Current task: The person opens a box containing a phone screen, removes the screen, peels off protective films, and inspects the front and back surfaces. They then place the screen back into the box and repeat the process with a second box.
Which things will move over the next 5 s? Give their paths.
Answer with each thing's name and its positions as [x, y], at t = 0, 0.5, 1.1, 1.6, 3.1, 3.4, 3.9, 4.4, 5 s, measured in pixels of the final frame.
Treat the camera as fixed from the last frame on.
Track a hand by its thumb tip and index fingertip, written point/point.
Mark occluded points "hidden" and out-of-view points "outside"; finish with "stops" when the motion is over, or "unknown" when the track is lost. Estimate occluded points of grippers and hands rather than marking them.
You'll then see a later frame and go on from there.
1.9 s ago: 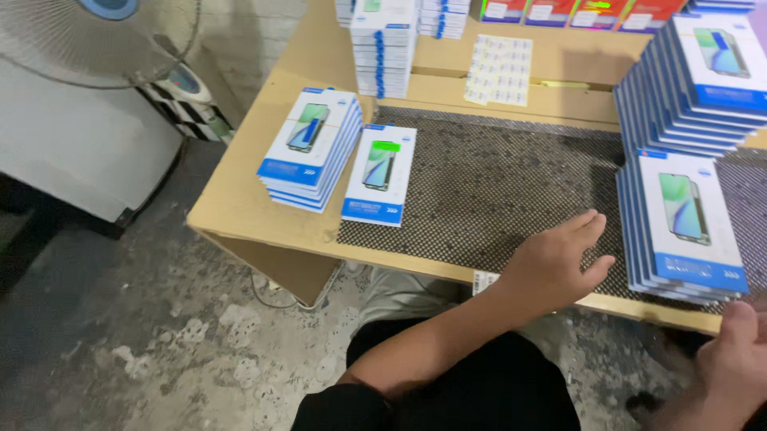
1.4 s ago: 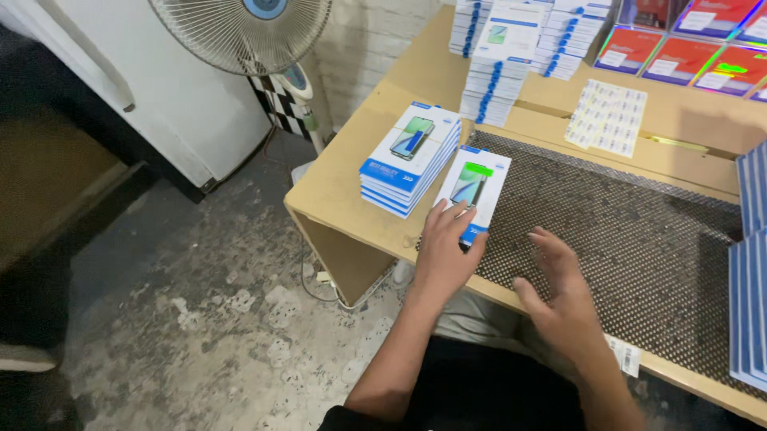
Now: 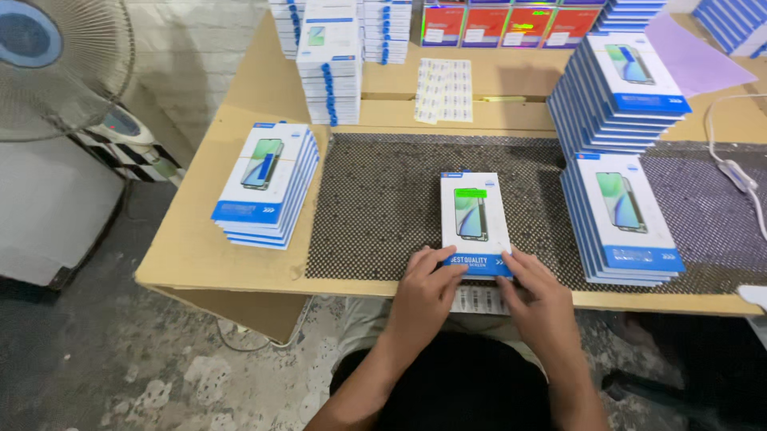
black SUNSHINE card: hidden hidden hidden [466, 228] [465, 216] [465, 216] [479, 195] [541, 227] [525, 231]
left hand: [459, 275]/[464, 267] [442, 275]/[446, 272] [446, 276]/[437, 232] [447, 269]/[443, 237] [447, 273]/[448, 241] [448, 272]/[447, 241] [447, 275]/[431, 222] [448, 277]/[439, 234] [445, 278]/[442, 245]
right hand: [501, 284]/[503, 252] [493, 278]/[490, 257] [491, 278]/[484, 263] [525, 203]/[506, 185] [478, 189]/[479, 169] [476, 188]/[480, 171] [516, 153]/[513, 135] [560, 180]/[551, 170] [412, 288]/[422, 240]

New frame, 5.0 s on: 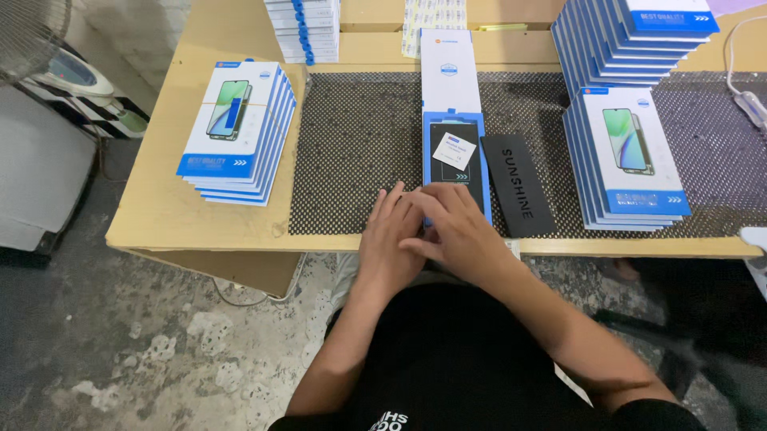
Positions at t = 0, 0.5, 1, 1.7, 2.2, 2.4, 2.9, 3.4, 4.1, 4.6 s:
black SUNSHINE card: [516, 183] [516, 183] [519, 208] [517, 215] [517, 197] [515, 199] [512, 178] [508, 165] [514, 197] [514, 197]
small white packet: [454, 151] [454, 151] [454, 151] [454, 149] [452, 146] [452, 146] [452, 146] [452, 146] [461, 148] [511, 171]
right hand: [399, 245]/[408, 194] [450, 212]/[447, 220] [491, 156]/[507, 171] [460, 171]/[464, 137] [488, 148]/[486, 124] [494, 167]/[497, 153] [511, 234]/[504, 212] [504, 188]/[497, 182] [462, 168]/[482, 141] [511, 198]/[527, 163]

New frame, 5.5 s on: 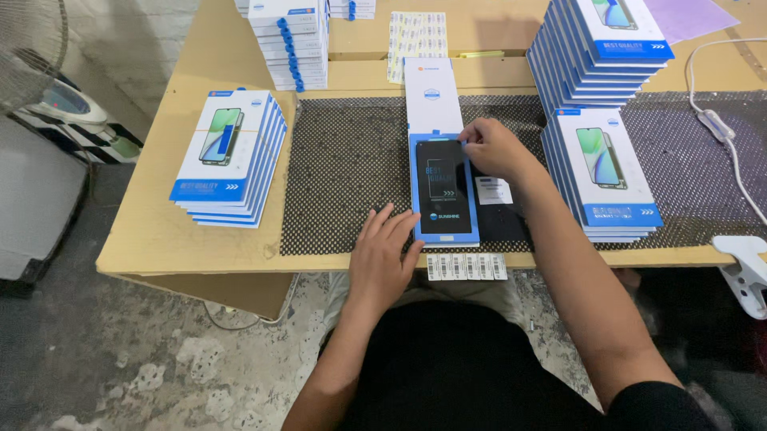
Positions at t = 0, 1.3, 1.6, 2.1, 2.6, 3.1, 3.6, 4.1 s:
black phone screen: [443, 187] [443, 183] [441, 206] [449, 227] [455, 231] [453, 232] [445, 230] [450, 240]
clear printed protective film: [443, 187] [443, 183] [441, 206] [446, 237] [464, 272] [463, 276] [453, 310] [455, 324]
left hand: [423, 240]/[418, 214] [437, 256]/[434, 238] [439, 271]/[429, 257] [445, 294]/[436, 280] [396, 280]/[401, 276] [390, 273]/[383, 258] [380, 266]/[371, 246] [384, 285]/[378, 261]
right hand: [469, 151]/[460, 141] [471, 129]/[467, 115] [466, 143]/[470, 142] [475, 234]/[474, 237] [526, 290]/[523, 289] [520, 294]/[513, 298] [529, 298]/[522, 311] [533, 312]/[532, 318]

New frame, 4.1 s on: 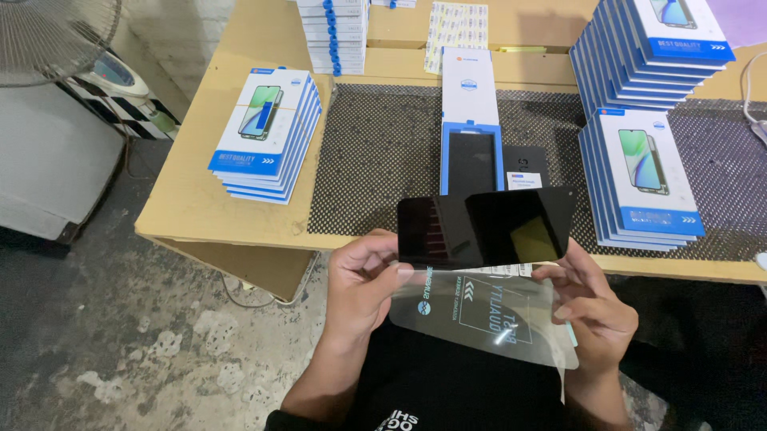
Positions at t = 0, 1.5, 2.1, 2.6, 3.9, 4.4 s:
black phone screen: [484, 227] [480, 229] [477, 228] [485, 223] [473, 263] [479, 264]
clear printed protective film: [482, 311] [471, 315] [473, 310] [498, 281] [476, 264] [483, 266]
left hand: [411, 269]/[406, 245] [396, 258]/[395, 237] [400, 261]/[398, 241] [414, 258]/[409, 243] [403, 242]/[405, 228] [419, 248]/[420, 235]
right hand: [559, 311]/[556, 317] [550, 327]/[545, 332] [548, 318]/[546, 318] [560, 290]/[562, 287] [547, 276]/[552, 259] [554, 268]/[551, 267]

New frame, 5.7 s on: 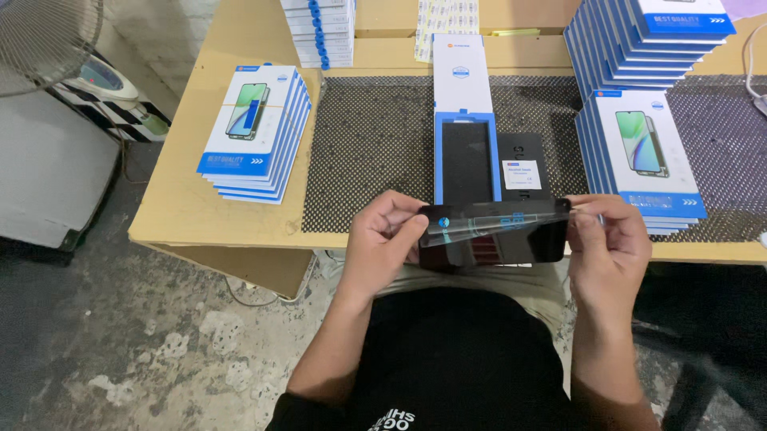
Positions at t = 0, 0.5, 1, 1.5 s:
black phone screen: [494, 233] [499, 219] [493, 218] [490, 217]
clear printed protective film: [491, 223] [498, 207] [493, 208] [490, 207]
left hand: [424, 217]/[424, 214] [416, 197]/[418, 195] [410, 199]/[411, 197] [411, 202]/[412, 197]
right hand: [585, 212]/[588, 214] [601, 188]/[608, 196] [595, 189]/[601, 193] [590, 188]/[592, 192]

